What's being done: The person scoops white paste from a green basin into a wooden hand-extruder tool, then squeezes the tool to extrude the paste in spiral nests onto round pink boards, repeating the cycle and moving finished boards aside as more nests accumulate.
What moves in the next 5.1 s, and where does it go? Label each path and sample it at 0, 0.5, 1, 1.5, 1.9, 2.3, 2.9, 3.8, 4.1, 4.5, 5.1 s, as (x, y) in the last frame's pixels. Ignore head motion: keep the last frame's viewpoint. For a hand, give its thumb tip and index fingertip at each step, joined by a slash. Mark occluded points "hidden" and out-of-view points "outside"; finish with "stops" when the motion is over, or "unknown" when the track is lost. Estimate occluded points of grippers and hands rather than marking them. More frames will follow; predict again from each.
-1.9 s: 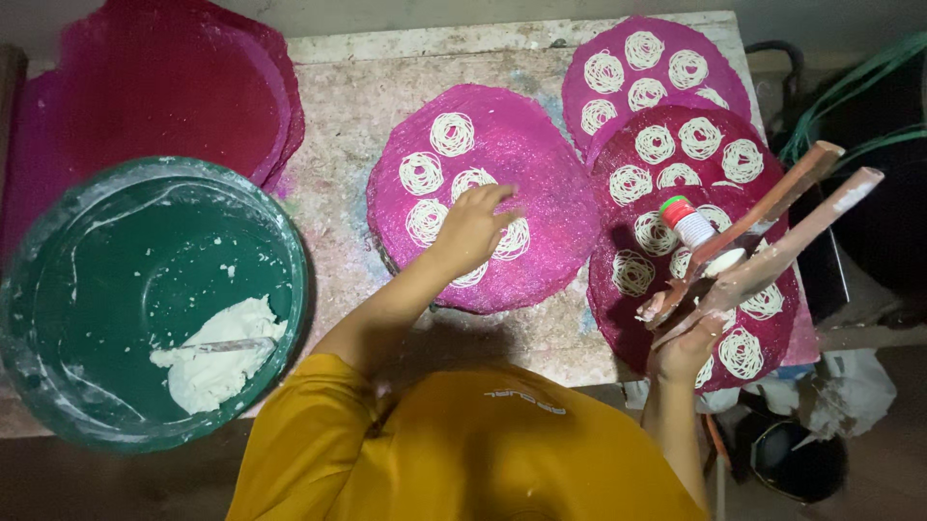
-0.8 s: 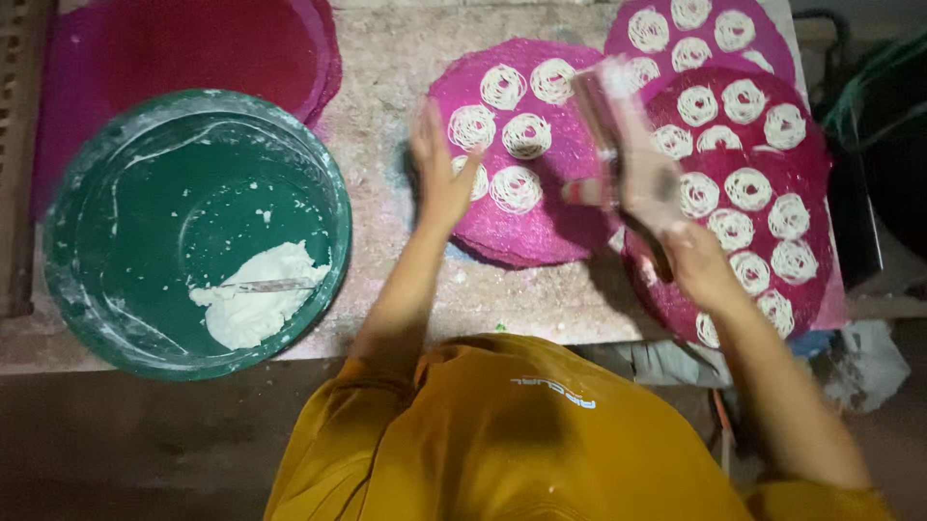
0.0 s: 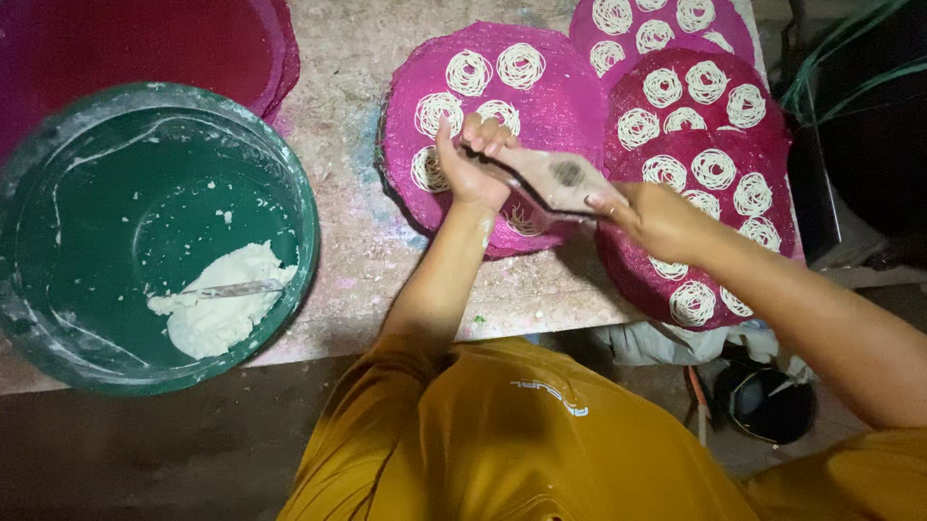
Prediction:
wooden hand extruder: (553, 179) (562, 166) (579, 144) (639, 128) (476, 237) (280, 374) (156, 305) (0, 228) (15, 260) (4, 319) outside
flat paste spatula: (232, 291) (232, 291) (232, 291) (232, 291) (232, 291) (232, 291) (232, 291) (232, 291) (232, 291) (227, 266) (226, 285)
left hand: (440, 114)/(466, 141) (446, 98)/(474, 125) (507, 140)/(527, 161) (504, 217)/(523, 182) (445, 248)/(441, 184) (266, 369)/(281, 321) (122, 322)/(139, 292) (55, 225)/outside (66, 243)/(9, 223) (28, 277)/outside (26, 273)/outside
right hand: (591, 200)/(608, 215) (598, 186)/(614, 197) (619, 176)/(627, 195) (674, 191)/(640, 206) (517, 274)/(532, 230) (304, 341)/(310, 296) (240, 242)/(235, 208) (44, 235)/outside (93, 255)/outside (231, 281)/(234, 250) (237, 292)/(211, 288)

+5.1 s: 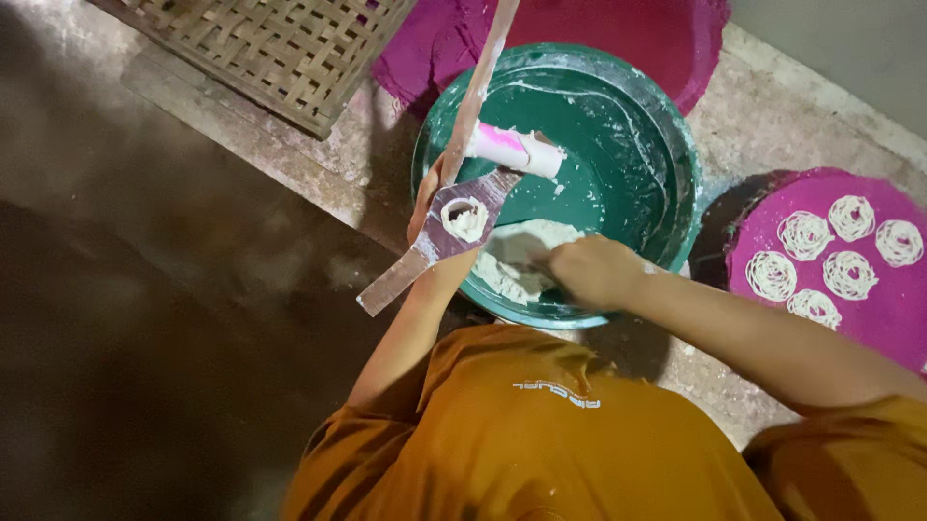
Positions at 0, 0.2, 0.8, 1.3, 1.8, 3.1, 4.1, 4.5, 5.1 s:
wooden hand extruder: (459, 205) (468, 199) (541, 213) (508, 124) (526, 118) (688, 252) (362, 223) (578, 251) outside
flat paste spatula: (567, 283) (581, 297) (575, 239) (547, 212) (589, 185) hidden (612, 285) stops
left hand: (494, 196)/(474, 161) (500, 196)/(485, 161) (562, 232)/(563, 190) (527, 149)/(477, 73) (529, 139)/(483, 55) (622, 295)/(630, 247) (418, 250)/(406, 212) (558, 289)/(565, 223) (723, 350)/(701, 291)
right hand: (567, 293)/(541, 271) (619, 306)/(607, 296) (618, 260)/(605, 243) (601, 247)/(587, 220) (624, 223)/(613, 198) (913, 256)/(791, 140) (512, 248)/(517, 217) (693, 324)/(610, 301) outside

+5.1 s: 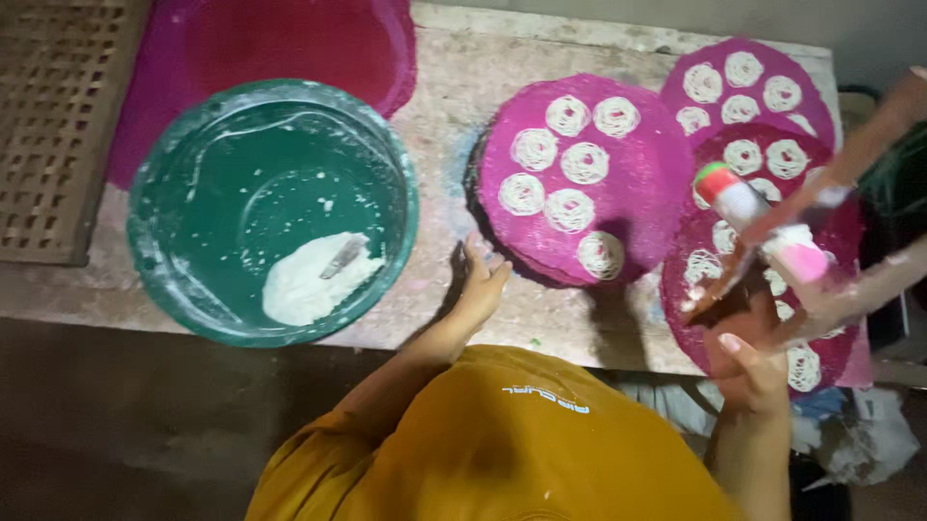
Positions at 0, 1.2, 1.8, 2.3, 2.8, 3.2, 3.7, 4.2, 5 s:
wooden hand extruder: (789, 253) (613, 228) (601, 177) (601, 174) (612, 172) (623, 164) (648, 197) (645, 177) (667, 160)
left hand: (512, 262)/(475, 222) (533, 99)/(604, 86) (513, 91)/(528, 107) (510, 86)/(530, 105) (535, 93)/(573, 106) (564, 163)/(559, 151) (555, 90)/(608, 93) (555, 79)/(581, 110) (588, 87)/(629, 101)
right hand: (717, 339)/(730, 272) (670, 266)/(631, 287) (638, 205)/(644, 241) (633, 197)/(640, 235) (648, 199)/(647, 222) (652, 199)/(654, 211) (694, 215)/(670, 259) (679, 197)/(682, 230) (703, 187)/(703, 215)

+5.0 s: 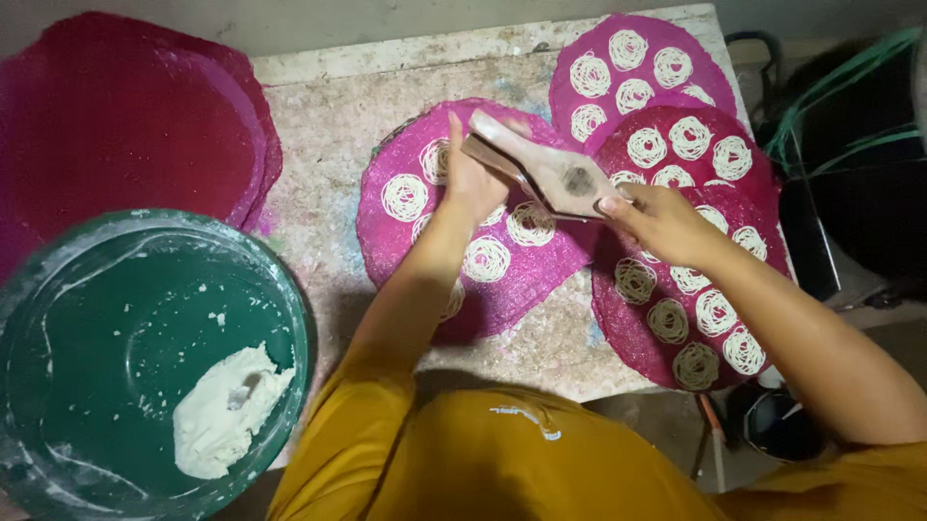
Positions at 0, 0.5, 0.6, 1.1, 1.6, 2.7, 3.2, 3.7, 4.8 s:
wooden hand extruder: (562, 179) (606, 153) (615, 152) (668, 168) (694, 194) (699, 235) (523, 370) (438, 377) (445, 368)
left hand: (460, 119)/(508, 124) (508, 157)/(516, 159) (522, 177)/(504, 152) (554, 213)/(556, 202) (543, 198)/(540, 200) (363, 262)/(347, 232) (377, 319)/(368, 292) (376, 291)/(359, 260) (367, 231)/(360, 230)
right hand: (602, 204)/(613, 225) (638, 185)/(639, 217) (652, 186)/(645, 218) (717, 221)/(669, 243) (742, 253)/(684, 263) (727, 293)/(666, 284) (564, 409)/(580, 370) (486, 407)/(482, 365) (562, 169)/(571, 161)

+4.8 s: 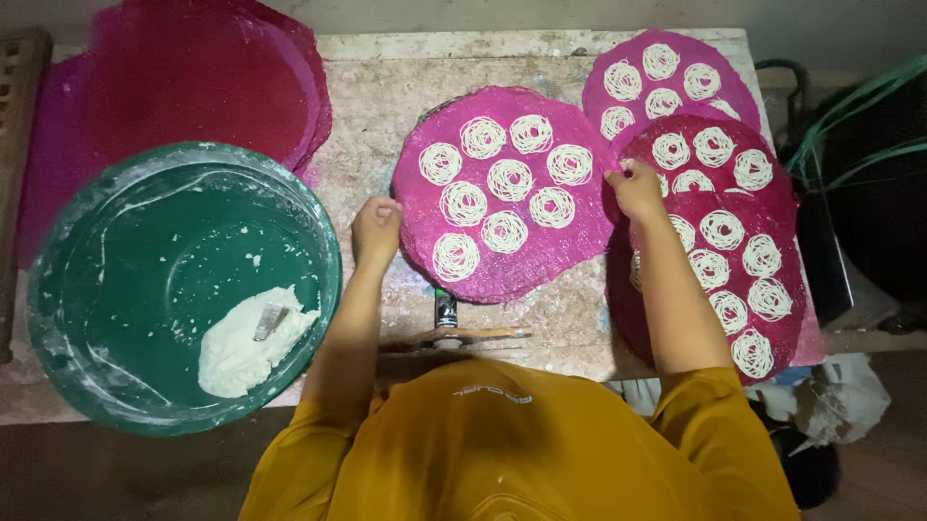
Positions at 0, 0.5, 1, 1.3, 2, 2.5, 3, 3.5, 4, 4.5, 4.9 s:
round bright pink mesh mat: (505, 192) (563, 217) (698, 329) (675, 304) (669, 295) stops
round dark pink mesh mat: (196, 87) (196, 87) (196, 87) (196, 87) (196, 87) (170, 72) (168, 61) (443, 115) (495, 155) (516, 175) (514, 175)
left hand: (404, 195)/(398, 194) (453, 191)/(450, 187) (605, 275)/(594, 269) (597, 267)/(590, 258) (340, 308)/(333, 284) (186, 307)/(182, 293) (185, 293)/(185, 282) (277, 313)/(284, 299) (428, 262)/(429, 239) (444, 215)/(432, 209) (447, 219)/(441, 200)
right hand: (593, 154)/(602, 150) (679, 194)/(682, 183) (831, 313)/(847, 307) (784, 312)/(804, 311) (426, 201)/(407, 182) (247, 106)/(258, 94) (230, 53)/(253, 51) (549, 94)/(561, 85) (592, 134)/(618, 90) (592, 196)/(616, 165) (576, 218)/(598, 194)

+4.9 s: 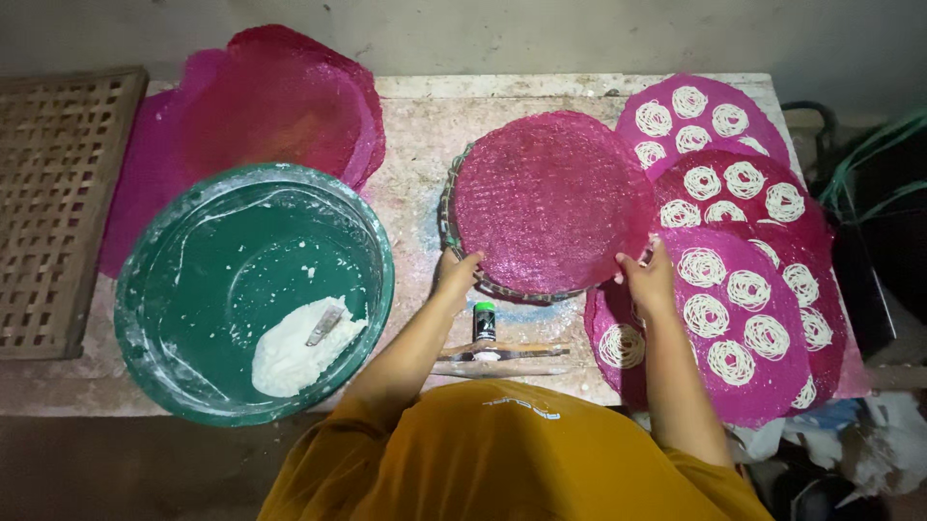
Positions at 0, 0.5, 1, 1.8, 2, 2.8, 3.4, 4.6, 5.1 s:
wooden hand extruder: (488, 357) (488, 357) (488, 357) (488, 357) (488, 357) (487, 359) (544, 250) (525, 216) (527, 202)
round dark pink mesh mat: (553, 203) (551, 188) (545, 204) (501, 141) (515, 175) (518, 198) stops
round woven bamboo tray: (529, 220) (529, 220) (529, 220) (490, 150) (507, 181) (508, 211) hidden hidden hidden
left hand: (488, 243)/(482, 226) (471, 233)/(446, 212) (462, 225)/(451, 221) (444, 216)/(432, 195) (454, 235)/(446, 217) (455, 285)/(448, 264) (421, 173)/(461, 187) (425, 162)/(446, 178) (474, 198)/(488, 207)
right hand: (612, 244)/(633, 223) (629, 214)/(629, 208) (604, 252)/(617, 236) (559, 226)/(560, 212) (562, 226)/(555, 219) (533, 380)/(528, 349) (584, 262)/(585, 301) (556, 225)/(572, 241) (560, 215)/(575, 232)

